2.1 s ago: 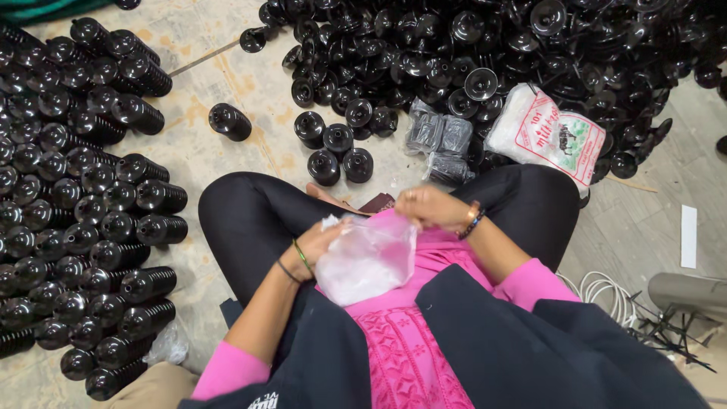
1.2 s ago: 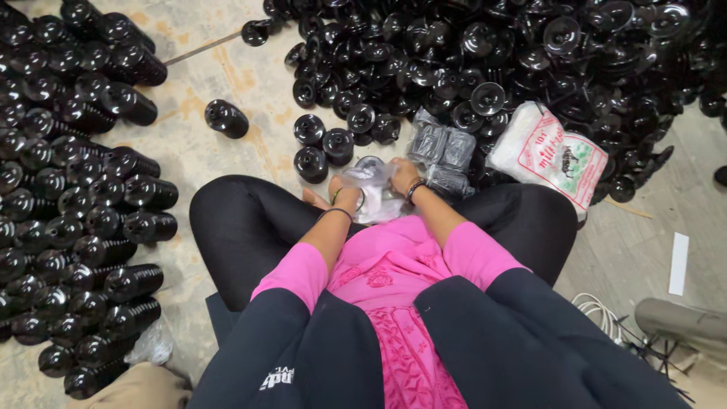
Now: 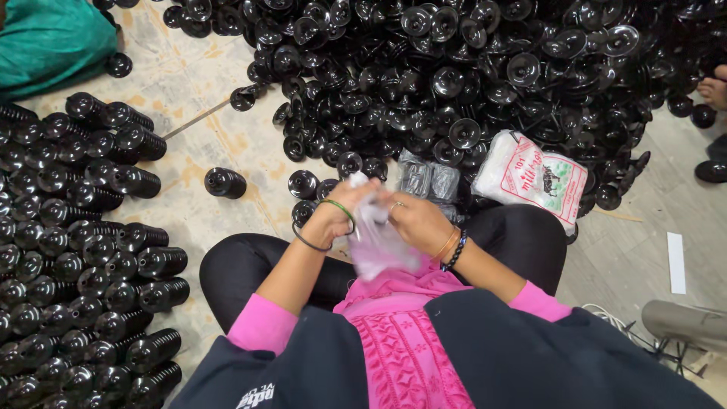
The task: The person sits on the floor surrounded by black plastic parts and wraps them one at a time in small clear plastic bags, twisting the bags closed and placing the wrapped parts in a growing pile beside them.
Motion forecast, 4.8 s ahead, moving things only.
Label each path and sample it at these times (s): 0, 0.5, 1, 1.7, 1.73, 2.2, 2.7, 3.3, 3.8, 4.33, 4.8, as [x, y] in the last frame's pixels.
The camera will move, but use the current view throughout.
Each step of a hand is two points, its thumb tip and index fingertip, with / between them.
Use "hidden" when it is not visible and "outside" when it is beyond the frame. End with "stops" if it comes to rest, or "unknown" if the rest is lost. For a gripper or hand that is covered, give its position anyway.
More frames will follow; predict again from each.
stack of black plastic discs: [377, 225] [404, 204] [411, 203] [410, 246] [409, 248] [410, 266] [386, 255] hidden hidden [375, 219] [372, 223]
clear plastic bag: [377, 225] [404, 202] [410, 201] [406, 244] [406, 245] [407, 261] [384, 253] [390, 241] [397, 240] [373, 214] [371, 218]
bunch of clear plastic bags: [373, 244] [385, 225] [393, 219] [373, 262] [373, 263] [380, 265] [367, 284] [385, 282] [392, 271] stops
left hand: [372, 180]/[379, 186] [399, 189]/[390, 188] [394, 183]/[383, 186] [391, 215]/[385, 214] [390, 216]/[384, 215] [392, 225]/[386, 225] [380, 239]/[372, 231] [380, 236]/[376, 234] [389, 236]/[381, 233] [384, 226]/[373, 229] [384, 231]/[375, 234]
right hand: [391, 215]/[386, 208] [401, 189]/[391, 173] [408, 188]/[412, 184] [403, 224]/[407, 222] [402, 225]/[405, 224] [403, 233]/[406, 234] [390, 242]/[388, 237] [390, 237]/[391, 225] [390, 237]/[399, 226] [394, 236]/[393, 230] [392, 236]/[390, 235]

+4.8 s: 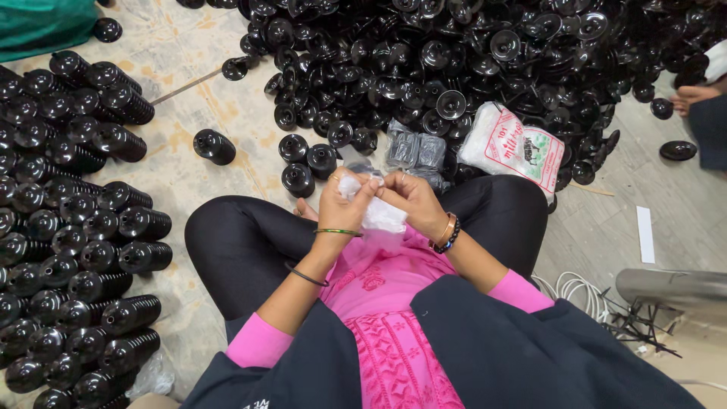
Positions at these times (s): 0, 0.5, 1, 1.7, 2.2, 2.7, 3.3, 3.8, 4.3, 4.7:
stack of black plastic discs: [363, 176] hidden hidden [375, 197] [382, 213] [367, 201] [371, 203] [380, 213] [377, 205] [391, 194]
clear plastic bag: [362, 172] [342, 176] [369, 189] [377, 194] [381, 209] [369, 202] [371, 204] [379, 211] [376, 202] [391, 192]
bunch of clear plastic bags: [383, 217] [391, 247] [377, 231] [355, 237] [367, 244] [363, 239] [365, 241] [316, 210] [371, 241] [357, 228]
left hand: [375, 182]/[366, 186] [369, 185]/[366, 186] [373, 187]/[371, 191] [360, 195]/[353, 198] [381, 217]/[371, 209] [369, 210]/[362, 206] [373, 211]/[363, 210] [376, 216]/[374, 211] [369, 197]/[368, 200] [360, 199]/[345, 199]
right hand: [382, 191]/[380, 190] [377, 193]/[378, 193] [379, 200]/[378, 189] [398, 201]/[401, 200] [391, 208]/[389, 204] [380, 211]/[376, 207] [381, 214]/[386, 212] [384, 212]/[387, 211] [382, 212]/[384, 206] [411, 177]/[416, 182]

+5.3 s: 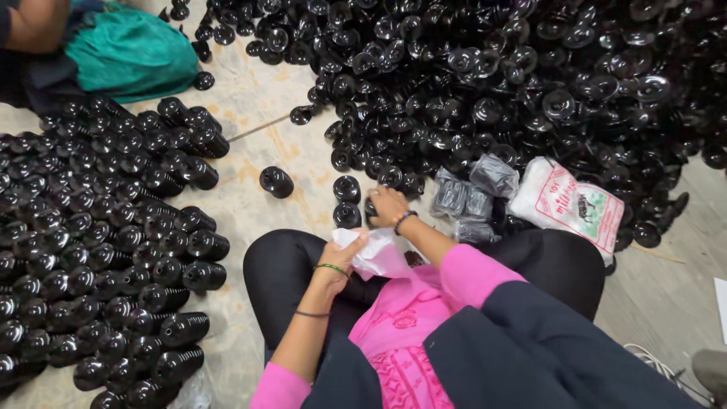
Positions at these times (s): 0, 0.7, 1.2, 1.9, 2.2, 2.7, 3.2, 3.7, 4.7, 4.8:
stack of black plastic discs: [376, 209] hidden hidden [406, 231] [406, 231] [404, 238] [443, 235] [407, 219] [422, 252] [424, 258]
clear plastic bag: hidden [404, 232] [411, 246] [421, 336] [414, 255] [404, 241] [438, 236] [406, 220] [415, 245] [416, 252]
bunch of clear plastic bags: [375, 253] [396, 245] [399, 252] [364, 349] [395, 285] [400, 260] [409, 282] [383, 257] [404, 274] [396, 280]
left hand: [361, 233]/[365, 232] [396, 219]/[393, 211] [398, 222]/[399, 232] [382, 355]/[374, 355] [388, 236]/[389, 234] [383, 231]/[379, 230] [402, 237]/[405, 238] [394, 224]/[392, 227] [411, 250]/[402, 248] [408, 254]/[404, 250]
right hand: [375, 221]/[373, 197] [414, 220]/[410, 215] [425, 221]/[422, 228] [467, 334]/[463, 336] [426, 232]/[428, 231] [409, 232]/[410, 232] [424, 226]/[422, 219] [439, 240]/[440, 236] [422, 259]/[427, 257] [420, 268]/[423, 265]

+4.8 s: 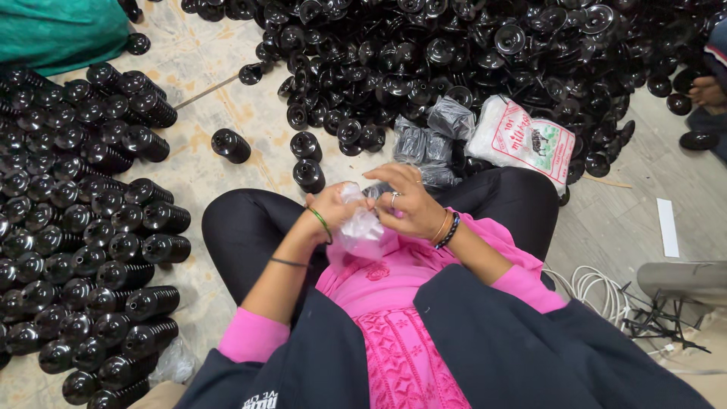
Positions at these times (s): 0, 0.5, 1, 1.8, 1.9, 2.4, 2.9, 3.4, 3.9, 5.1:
stack of black plastic discs: [378, 195] [378, 203] [370, 193] [371, 195] [371, 195] [372, 196] [373, 202] [375, 206] [376, 210] [461, 159]
clear plastic bag: [376, 197] [377, 202] [372, 194] [384, 206] [380, 201] [372, 198] [367, 205] [375, 205] [374, 208] [461, 159]
bunch of clear plastic bags: [360, 228] [372, 232] [370, 227] [369, 243] [370, 243] [363, 231] [362, 235] [360, 233] [365, 235] [323, 213]
left hand: [370, 201]/[366, 199] [374, 206]/[371, 200] [368, 193]/[362, 192] [379, 209]/[373, 205] [377, 211]/[370, 205] [365, 205]/[360, 202] [363, 203]/[358, 203] [368, 213]/[366, 204] [364, 205]/[363, 205] [320, 181]/[296, 169]
right hand: [379, 210]/[382, 206] [385, 201]/[384, 197] [382, 195]/[384, 191] [387, 199]/[391, 196] [386, 200]/[388, 196] [375, 203]/[376, 199] [374, 213]/[370, 204] [379, 206]/[381, 204] [380, 199]/[383, 195] [316, 149]/[288, 138]

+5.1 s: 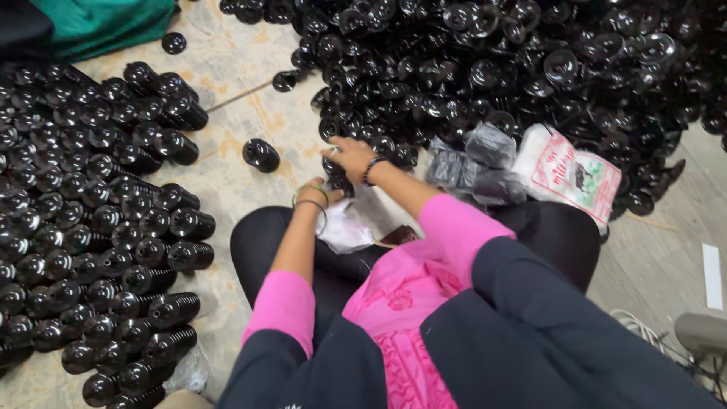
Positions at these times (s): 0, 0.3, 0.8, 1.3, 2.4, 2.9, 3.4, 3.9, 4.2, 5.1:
stack of black plastic discs: [338, 185] [355, 191] [393, 190] [393, 190] [393, 190] [393, 190] [393, 190] [393, 200] [393, 224] [420, 239]
stack of black plastic discs: [335, 162] [383, 181] [401, 184] [424, 188] stops
clear plastic bag: hidden hidden hidden [400, 228] [404, 260] [397, 302] [384, 201] [388, 207] [385, 225] [407, 226]
bunch of clear plastic bags: [346, 227] [352, 234] [384, 218] [387, 253] [396, 273] [359, 307] [373, 219] [377, 222] [372, 242] [389, 270]
left hand: [346, 195]/[323, 180] [358, 202]/[342, 187] [368, 177]/[369, 172] [382, 205]/[381, 199] [385, 224]/[401, 233] [366, 275]/[360, 290] [384, 173]/[380, 174] [376, 179]/[374, 186] [369, 187]/[373, 192] [408, 228]/[410, 219]
right hand: [346, 164]/[319, 151] [376, 189]/[358, 173] [409, 196]/[404, 184] [417, 194]/[407, 191] [414, 210]/[414, 221] [431, 282]/[427, 287] [410, 192]/[399, 203] [398, 195]/[390, 202] [399, 182]/[399, 189] [413, 218]/[413, 211]

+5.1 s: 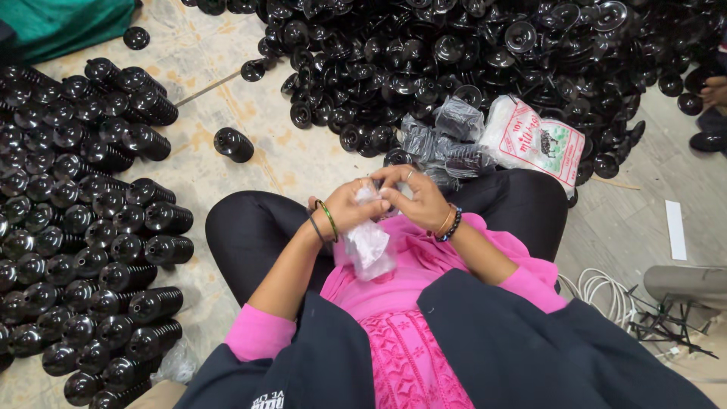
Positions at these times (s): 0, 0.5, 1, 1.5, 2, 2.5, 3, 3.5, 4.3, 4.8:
stack of black plastic discs: [384, 200] [373, 199] [380, 226] [375, 213] [371, 207] [387, 226] [390, 217] [391, 225] [384, 202] [501, 116]
clear plastic bag: [381, 200] [371, 196] [378, 217] [372, 207] [369, 198] [382, 212] [381, 205] [385, 216] [380, 194] [500, 115]
bunch of clear plastic bags: [367, 244] [367, 233] [369, 241] [375, 241] [359, 238] [361, 243] [367, 244] [365, 240] [370, 232] [350, 206]
left hand: [382, 202]/[384, 193] [369, 195]/[362, 195] [373, 209]/[367, 204] [362, 195]/[359, 197] [353, 191]/[349, 199] [380, 213]/[371, 208] [374, 207]/[367, 207] [378, 212]/[374, 208] [370, 192]/[362, 194] [326, 167]/[336, 172]
right hand: [385, 190]/[384, 184] [378, 199]/[384, 196] [382, 208]/[383, 208] [382, 213]/[379, 197] [386, 208]/[391, 206] [388, 205]/[386, 200] [387, 215]/[386, 212] [390, 207]/[390, 204] [396, 192]/[402, 190] [440, 135]/[446, 124]

